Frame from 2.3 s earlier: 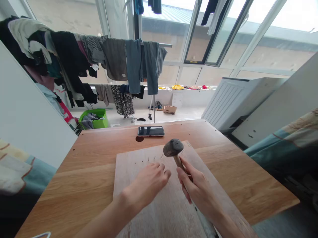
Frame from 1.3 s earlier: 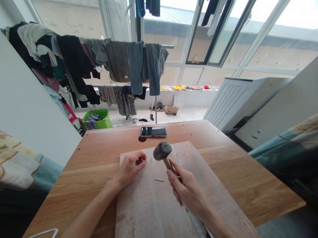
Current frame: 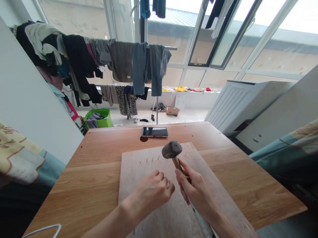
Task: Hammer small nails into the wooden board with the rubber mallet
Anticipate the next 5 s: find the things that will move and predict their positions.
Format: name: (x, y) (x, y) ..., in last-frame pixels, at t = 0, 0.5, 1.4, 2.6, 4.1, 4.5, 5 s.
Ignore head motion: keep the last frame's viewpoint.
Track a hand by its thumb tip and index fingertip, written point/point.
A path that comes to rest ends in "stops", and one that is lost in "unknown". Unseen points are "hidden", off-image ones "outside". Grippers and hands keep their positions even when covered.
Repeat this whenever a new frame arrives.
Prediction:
rubber mallet: (181, 171) (170, 171) (158, 171) (198, 187) (195, 193) stops
small steel nail: (168, 184) (139, 159) (140, 160) (140, 161) (140, 161) (140, 161) (145, 157)
left hand: (169, 186)/(169, 187) (138, 159)/(140, 160) (139, 161)/(141, 157) (138, 165)/(140, 158) (193, 200)/(194, 184) (129, 202)/(133, 192) (146, 157)/(145, 155)
right hand: (176, 168)/(171, 160) (164, 170)/(160, 160) (152, 170)/(148, 162) (196, 181)/(191, 195) (274, 192)/(265, 184) (237, 193)/(229, 182) (185, 150)/(182, 151)

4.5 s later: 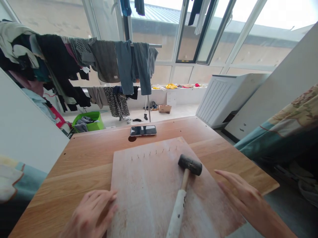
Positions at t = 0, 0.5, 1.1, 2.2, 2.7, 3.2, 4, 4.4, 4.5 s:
small steel nail: (150, 154) (150, 154) (150, 154) (148, 154) (129, 179) stops
left hand: (115, 205)/(119, 194) (132, 158)/(132, 156) (141, 155)/(140, 155) (149, 158)/(149, 155) (123, 197)/(127, 182) outside/(108, 219) unknown
right hand: (220, 181)/(213, 171) (172, 146)/(170, 147) (162, 151)/(163, 153) (156, 157)/(156, 153) (181, 157)/(177, 152) (200, 177)/(192, 167) (183, 182)/(178, 173) (207, 182)/(204, 175) (185, 200)/(178, 191)

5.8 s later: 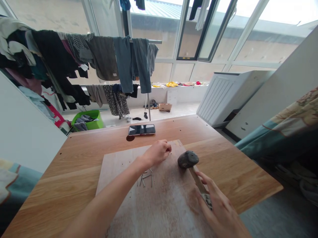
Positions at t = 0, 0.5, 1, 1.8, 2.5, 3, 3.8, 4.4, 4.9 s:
rubber mallet: (198, 180) (197, 178) (190, 168) (195, 175) (196, 175) (195, 174) (181, 170) (186, 181) (186, 180)
left hand: (168, 151)/(171, 155) (172, 154)/(176, 148) (170, 154)/(176, 145) (148, 167)/(149, 170) (161, 152)/(166, 157) (163, 155)/(167, 149) (163, 156)/(165, 146) (157, 180)/(161, 181) (155, 156)/(158, 157)
right hand: (199, 189)/(195, 172) (194, 184)/(191, 173) (187, 170)/(184, 159) (192, 179)/(190, 169) (194, 178)/(189, 168) (192, 177)/(190, 166) (179, 174)/(176, 162) (185, 187)/(182, 176) (185, 186)/(182, 176)

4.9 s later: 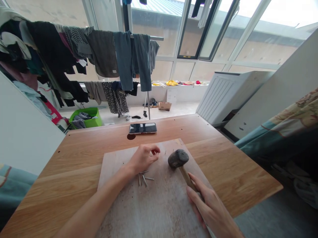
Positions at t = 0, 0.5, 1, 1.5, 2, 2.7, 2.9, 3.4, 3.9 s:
rubber mallet: (188, 180) (188, 180) (182, 173) (175, 170) (185, 180) (186, 180) (186, 180) (186, 180) (172, 169)
left hand: (157, 155)/(160, 156) (157, 155)/(161, 154) (158, 154)/(161, 151) (154, 158)/(160, 149) (142, 170)/(147, 172) (151, 156)/(154, 154) (152, 154)/(152, 153) (150, 156)/(153, 156) (150, 156)/(153, 150)
right hand: (187, 186)/(184, 175) (187, 185)/(184, 174) (179, 177)/(175, 166) (173, 174)/(170, 163) (185, 186)/(181, 175) (184, 184)/(182, 175) (185, 185)/(181, 175) (184, 186)/(181, 175) (169, 173)/(166, 162)

